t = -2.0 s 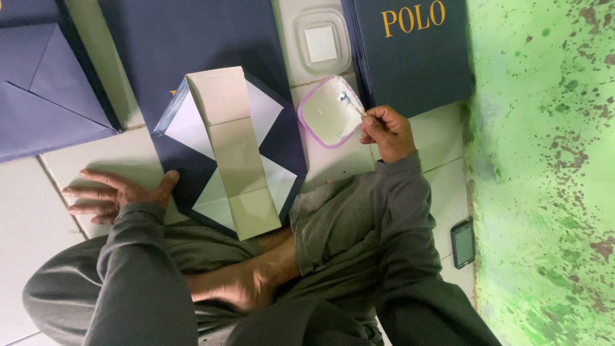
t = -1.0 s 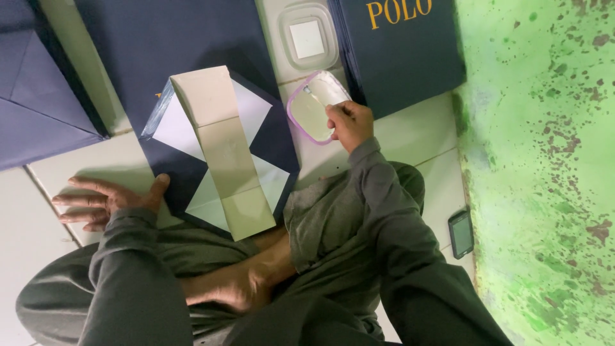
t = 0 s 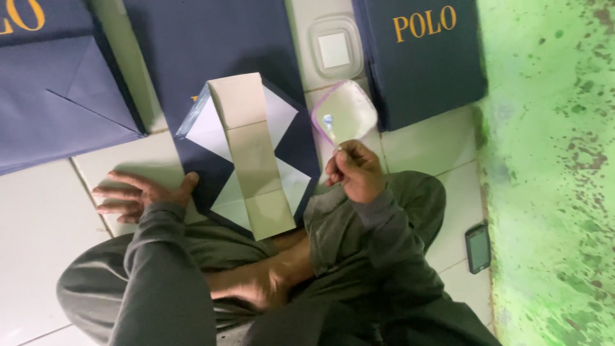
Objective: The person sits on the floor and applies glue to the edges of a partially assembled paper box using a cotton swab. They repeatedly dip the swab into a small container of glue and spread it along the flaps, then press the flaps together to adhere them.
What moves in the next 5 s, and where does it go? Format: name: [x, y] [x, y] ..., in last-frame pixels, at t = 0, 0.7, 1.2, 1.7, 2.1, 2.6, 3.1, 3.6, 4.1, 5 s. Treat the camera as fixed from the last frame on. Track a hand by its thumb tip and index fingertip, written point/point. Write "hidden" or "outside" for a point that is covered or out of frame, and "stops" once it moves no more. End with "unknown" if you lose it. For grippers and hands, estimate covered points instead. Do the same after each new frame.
small white glue brush with blue tip: [334, 137] [323, 98] [326, 85] [321, 85] [312, 94] [304, 88] [307, 92] [303, 92] [299, 93] [301, 87]
left hand: [197, 176]/[108, 176] [197, 177]/[111, 167] [197, 188]/[119, 175] [207, 111]/[198, 83] [259, 42]/[267, 50] [268, 52]/[270, 50] [254, 84]/[263, 42] [246, 83]/[263, 41] stops
right hand: [339, 156]/[337, 157] [335, 117]/[336, 118] [348, 88]/[349, 92] [341, 92]/[346, 91] [330, 97]/[336, 99] [320, 92]/[329, 96] [327, 92]/[334, 98] [325, 93]/[331, 100] [321, 93]/[326, 99] [320, 89]/[329, 98]

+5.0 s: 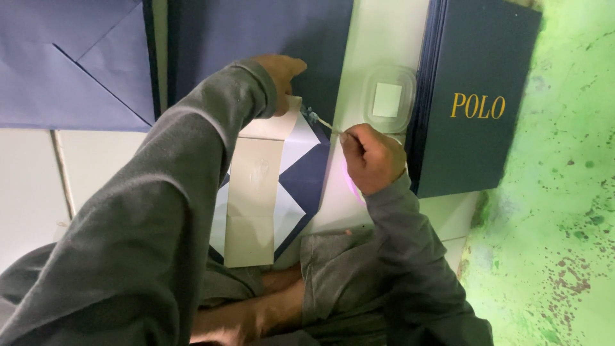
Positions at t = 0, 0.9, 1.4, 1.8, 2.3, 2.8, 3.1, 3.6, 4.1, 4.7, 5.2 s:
small white glue brush with blue tip: [327, 125] [326, 124] [326, 134] [320, 129] [328, 131] [330, 139] [330, 139] [328, 140] [332, 146] [332, 146] [323, 135]
right hand: [345, 134]/[350, 144] [343, 134]/[347, 142] [343, 143]/[346, 149] [334, 139]/[340, 144] [342, 140]/[347, 149] [344, 148]/[349, 157] [344, 148]/[347, 155] [341, 149]/[346, 159] [345, 154]/[350, 167] [341, 150]/[347, 163] [338, 144]/[343, 158]

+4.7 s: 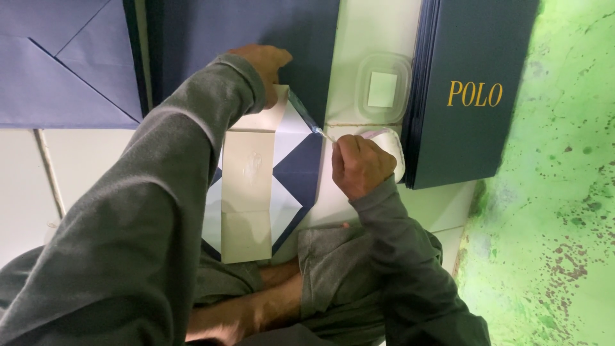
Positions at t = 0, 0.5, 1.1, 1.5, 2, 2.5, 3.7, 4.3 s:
small white glue brush with blue tip: [328, 137] [319, 127] [313, 126] [324, 139] [307, 117] [309, 118] [322, 120] [307, 106]
left hand: [263, 102]/[288, 57] [260, 101]/[285, 61] [260, 101]/[284, 68] [262, 101]/[283, 63] [259, 100]/[278, 77] [260, 101]/[281, 68] [260, 98]/[277, 74] [262, 94]/[274, 80]
right hand: [338, 141]/[344, 155] [334, 135]/[340, 150] [329, 133]/[335, 149] [337, 144]/[342, 157] [318, 127]/[329, 139] [327, 125]/[333, 141] [334, 128]/[341, 139] [325, 121]/[329, 127]

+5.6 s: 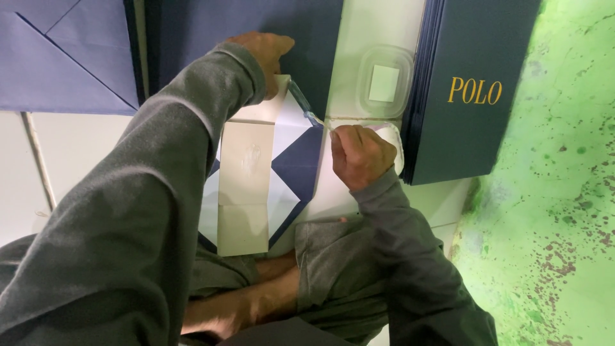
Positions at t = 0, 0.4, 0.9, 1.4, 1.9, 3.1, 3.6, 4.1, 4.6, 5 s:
small white glue brush with blue tip: [321, 122] [330, 131] [331, 132] [325, 122] [318, 116] [311, 100] [320, 109] [363, 111] [331, 106] [312, 80]
left hand: [262, 90]/[283, 63] [262, 90]/[286, 60] [265, 90]/[284, 63] [261, 90]/[279, 68] [260, 85]/[282, 61] [264, 90]/[278, 64] [261, 89]/[295, 42] [130, 169]/[75, 146] [165, 163]/[43, 118] [166, 164]/[41, 117]
right hand: [332, 131]/[342, 142] [345, 136]/[349, 149] [345, 135]/[350, 149] [341, 126]/[346, 143] [332, 122]/[341, 136] [327, 110]/[330, 120] [333, 118]/[340, 131] [384, 127]/[381, 132] [346, 118]/[349, 128] [328, 93]/[329, 103]

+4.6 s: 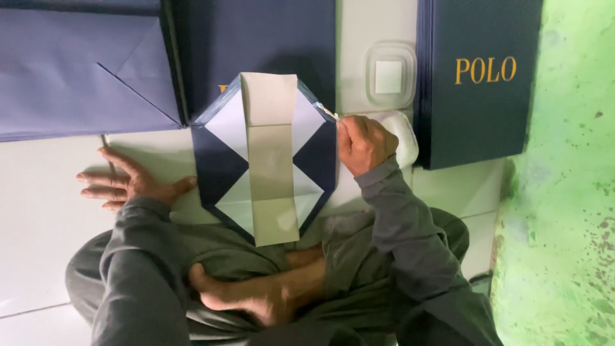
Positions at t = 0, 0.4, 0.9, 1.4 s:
small white glue brush with blue tip: [328, 112] [306, 91] [302, 86] [297, 93]
right hand: [342, 122]/[347, 130] [323, 101]/[324, 110] [316, 95]/[321, 103] [313, 105]/[317, 112]

